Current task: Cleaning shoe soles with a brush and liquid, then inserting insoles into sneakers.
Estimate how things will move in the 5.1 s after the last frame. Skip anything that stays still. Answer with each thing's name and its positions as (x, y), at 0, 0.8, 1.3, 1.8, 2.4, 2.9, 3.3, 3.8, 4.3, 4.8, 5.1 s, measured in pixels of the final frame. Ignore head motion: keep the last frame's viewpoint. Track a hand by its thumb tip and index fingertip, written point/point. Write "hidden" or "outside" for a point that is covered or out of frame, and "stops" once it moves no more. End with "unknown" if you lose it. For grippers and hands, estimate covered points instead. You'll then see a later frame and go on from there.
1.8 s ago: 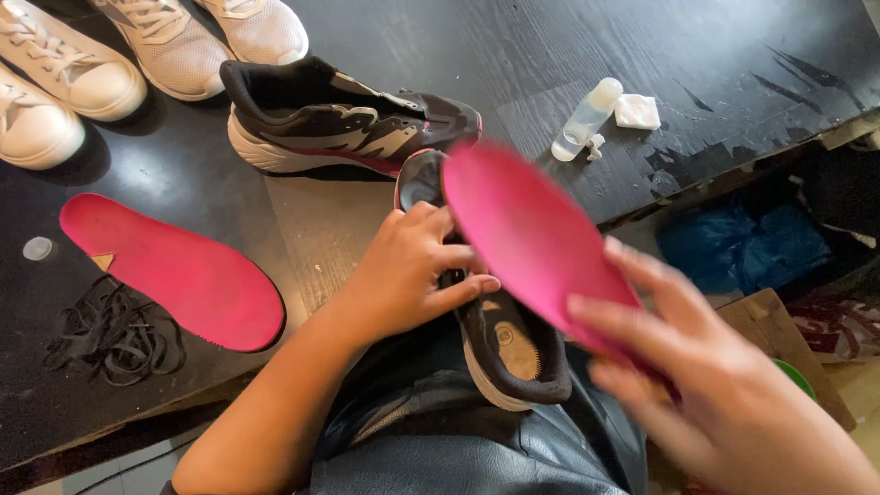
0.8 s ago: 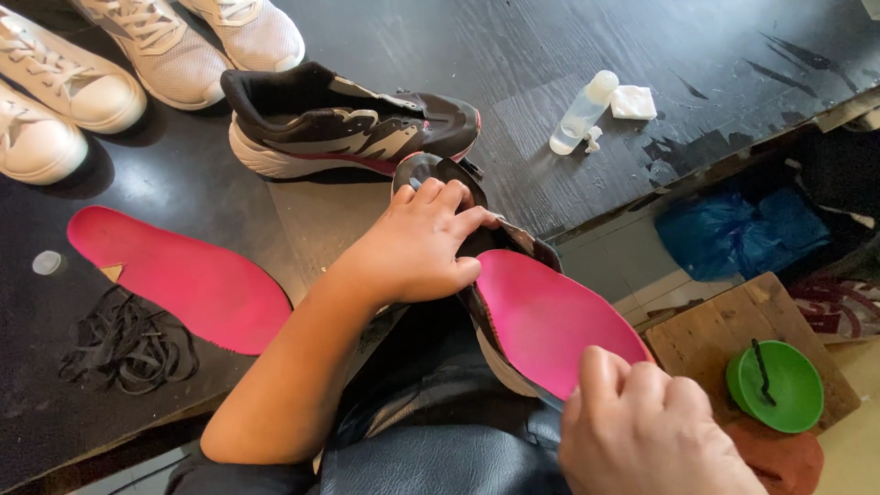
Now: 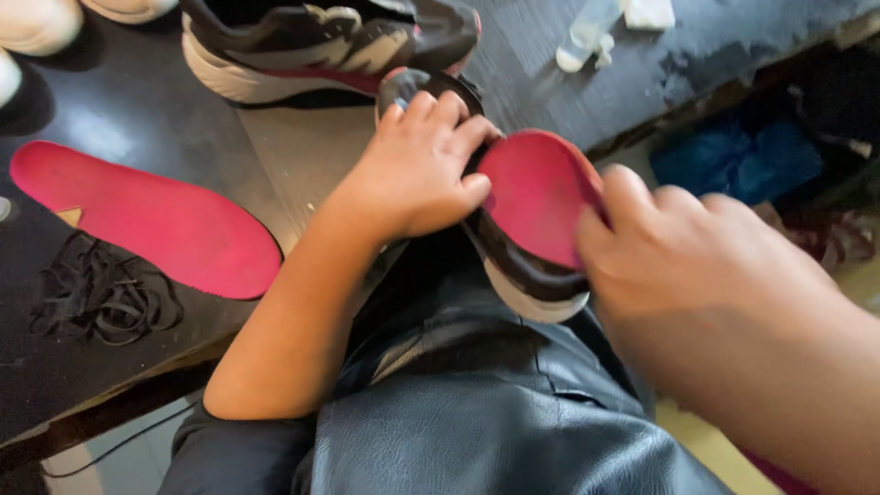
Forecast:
black and pink sneaker: (481, 213) (502, 166) (527, 176) (503, 177) (501, 183) (503, 172) (500, 180) (497, 183) (496, 175) (514, 189) (520, 187)
pink insole: (564, 220) (579, 313) (504, 265) (503, 262) (491, 202) (483, 183) (488, 197) (514, 213) (513, 215) (560, 233) (539, 219)
left hand: (486, 181)/(483, 136) (479, 179)/(494, 123) (472, 182)/(500, 121) (467, 180)/(495, 126) (470, 185)/(496, 130) (467, 200)/(500, 145) (461, 188)/(496, 142) (454, 204)/(474, 129) (563, 296)/(530, 284) (570, 267)/(567, 243) (330, 71)/outside
right hand: (625, 280)/(615, 260) (544, 279)/(522, 255) (461, 188)/(455, 178) (471, 195)/(465, 154) (537, 253)/(518, 241) (486, 245)/(492, 237) (506, 259)/(518, 271) (576, 210)/(588, 159) (542, 173)/(561, 195) (553, 176)/(568, 182) (571, 133)/(586, 165)

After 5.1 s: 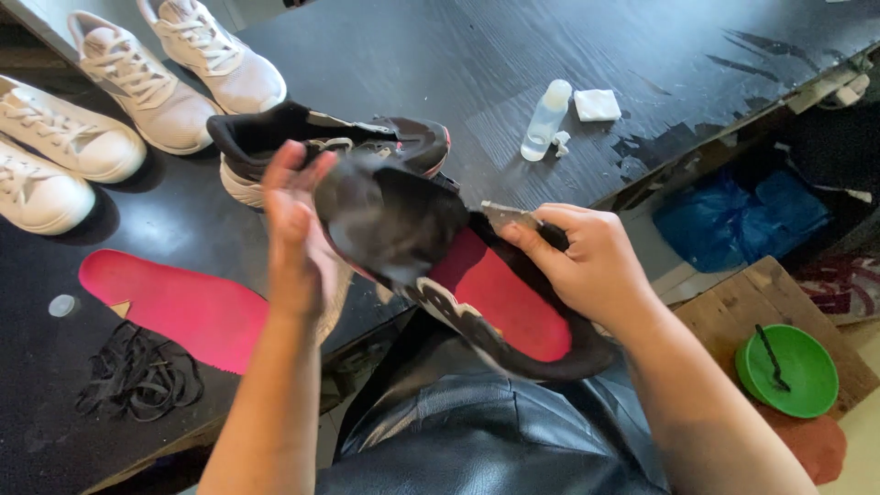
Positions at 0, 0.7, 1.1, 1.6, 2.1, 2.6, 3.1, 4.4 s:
black and pink sneaker: (461, 275) (456, 168) (441, 79) (386, 96) (392, 100) (421, 101) stops
black and pink sneaker: (323, 148) (323, 148) (323, 158) (339, 197) (328, 216) (320, 206) (314, 207) (326, 205)
pink insole: (498, 296) hidden hidden hidden hidden (444, 104) stops
pink insole: (181, 308) (181, 308) (181, 308) (181, 308) (181, 308) (181, 308) (189, 291) (481, 273)
left hand: (303, 207)/(298, 145) (339, 166)/(401, 141) (353, 181)/(328, 131) (303, 210)/(295, 205) (289, 218)/(295, 168) (182, 289)/(144, 264) (186, 263)/(173, 260) (278, 175)/(256, 185)
right hand: (506, 227)/(523, 251) (481, 210)/(498, 219) (459, 90)/(480, 98) (410, 118)/(410, 115) (397, 130)/(383, 83) (328, 255)/(335, 217) (355, 265)/(343, 220) (513, 186)/(516, 154)

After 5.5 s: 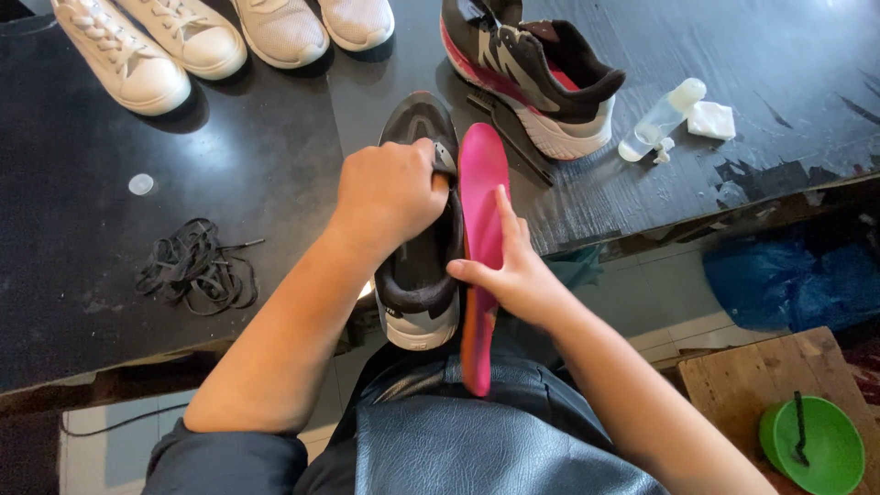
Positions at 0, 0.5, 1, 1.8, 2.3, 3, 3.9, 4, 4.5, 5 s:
black and pink sneaker: (418, 227) (422, 214) (415, 214) (435, 223) (432, 221) (429, 220) (444, 219) (444, 220) (441, 215) (437, 216)
pink insole: (483, 247) (537, 311) (433, 291) (463, 277) (430, 279) (450, 264) (460, 258) (457, 259) (464, 268) (436, 261)
left hand: (436, 178)/(423, 174) (409, 110)/(434, 127) (435, 128)/(437, 121) (396, 177)/(390, 145) (383, 178)/(373, 144) (383, 164)/(382, 128) (426, 190)/(463, 154) (425, 184)/(460, 157) (410, 172)/(459, 157) (415, 168)/(464, 158)
right hand: (446, 268)/(501, 184) (502, 320)/(477, 276) (407, 249)/(431, 258) (442, 233)/(455, 237) (424, 211)/(435, 220) (421, 186)/(435, 194) (420, 210)/(443, 215) (416, 211)/(431, 198) (424, 229)/(445, 224) (435, 274)/(449, 263)

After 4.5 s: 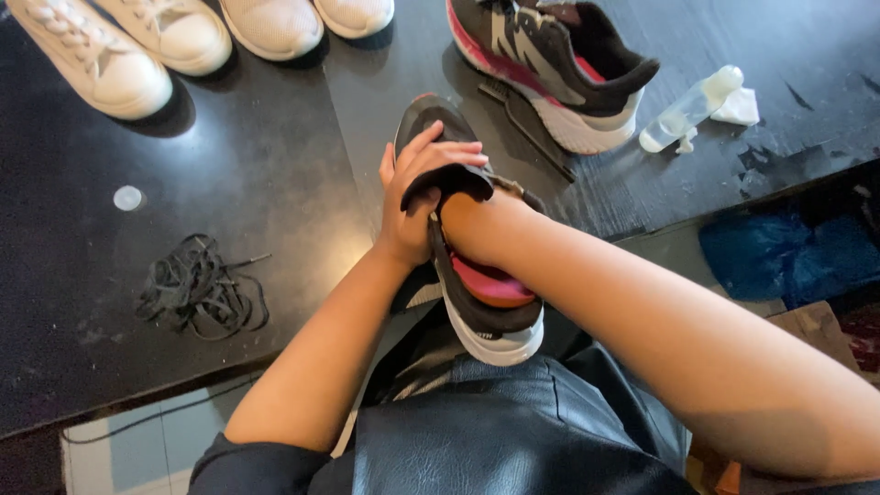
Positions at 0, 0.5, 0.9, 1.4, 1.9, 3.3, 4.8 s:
pink insole: (491, 282) (481, 299) (479, 306) (486, 293) (484, 284) (483, 290) (494, 277)
left hand: (436, 189)/(482, 164) (440, 183)/(486, 164) (442, 179)/(488, 165) (442, 173)/(489, 162) (436, 165)/(487, 159) (418, 155)/(449, 148) (428, 175)/(435, 151)
right hand: (435, 232)/(456, 224) (463, 293)/(473, 276) (463, 292)/(468, 267) (452, 248)/(464, 246) (441, 238)/(461, 266) (455, 300)/(481, 280) (463, 235)/(466, 248)

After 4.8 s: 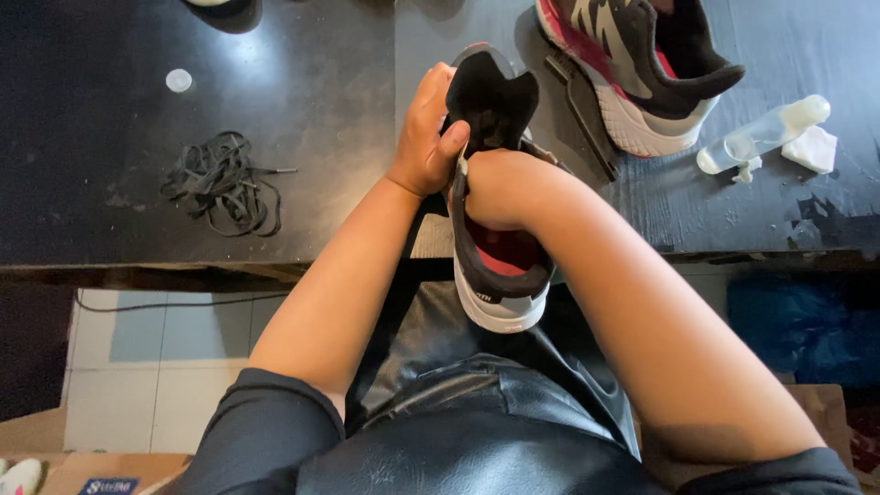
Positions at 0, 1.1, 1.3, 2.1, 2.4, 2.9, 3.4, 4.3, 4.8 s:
pink insole: (502, 250) (501, 239) (497, 235) (492, 189) (498, 232) (492, 231) (503, 241) (493, 230) (484, 221)
left hand: (463, 121)/(478, 104) (467, 109)/(477, 105) (469, 111)/(486, 105) (464, 107)/(465, 118) (451, 116)/(471, 78) (457, 158)/(434, 107) (467, 208)/(465, 226) (487, 195)/(477, 196) (441, 169)/(446, 176)
right hand: (483, 199)/(482, 215) (468, 186)/(484, 210) (466, 170)/(481, 193) (507, 252)/(505, 263) (472, 208)/(499, 215) (507, 191)/(494, 194) (526, 197)/(521, 190) (531, 182)/(515, 172) (508, 187)/(508, 170)

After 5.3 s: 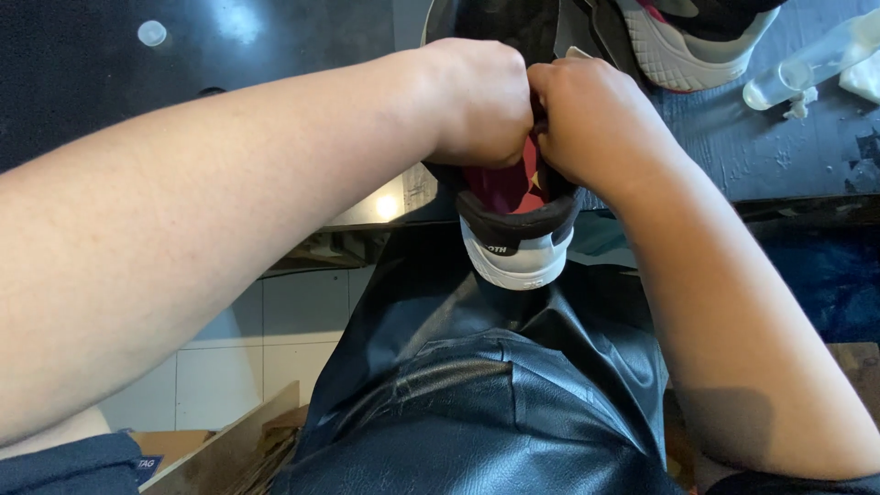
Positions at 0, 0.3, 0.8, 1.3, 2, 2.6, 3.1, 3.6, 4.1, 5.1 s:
black and pink sneaker: (509, 144) (511, 142) (510, 149) (511, 143) (500, 104) (501, 120) (509, 127) (492, 126) (469, 57) (529, 47)
pink insole: (506, 179) (508, 173) (489, 159) (497, 133) (529, 219) (509, 215) (522, 215) (491, 118) hidden hidden
left hand: (513, 145)/(479, 140) (470, 140)/(463, 137) (466, 138)/(454, 126) (479, 120)/(476, 101) (480, 28)/(504, 51) (484, 33)/(495, 67) (474, 24)/(487, 54) outside (411, 53)/(443, 34) outside
right hand: (552, 129)/(540, 122) (552, 127)/(543, 119) (520, 227)/(517, 218) (542, 212)/(536, 210) (447, 167)/(473, 160) (442, 148)/(463, 156) (466, 136)/(480, 151) (466, 212)/(501, 198) (490, 149)/(515, 171) (589, 97)/(591, 86)

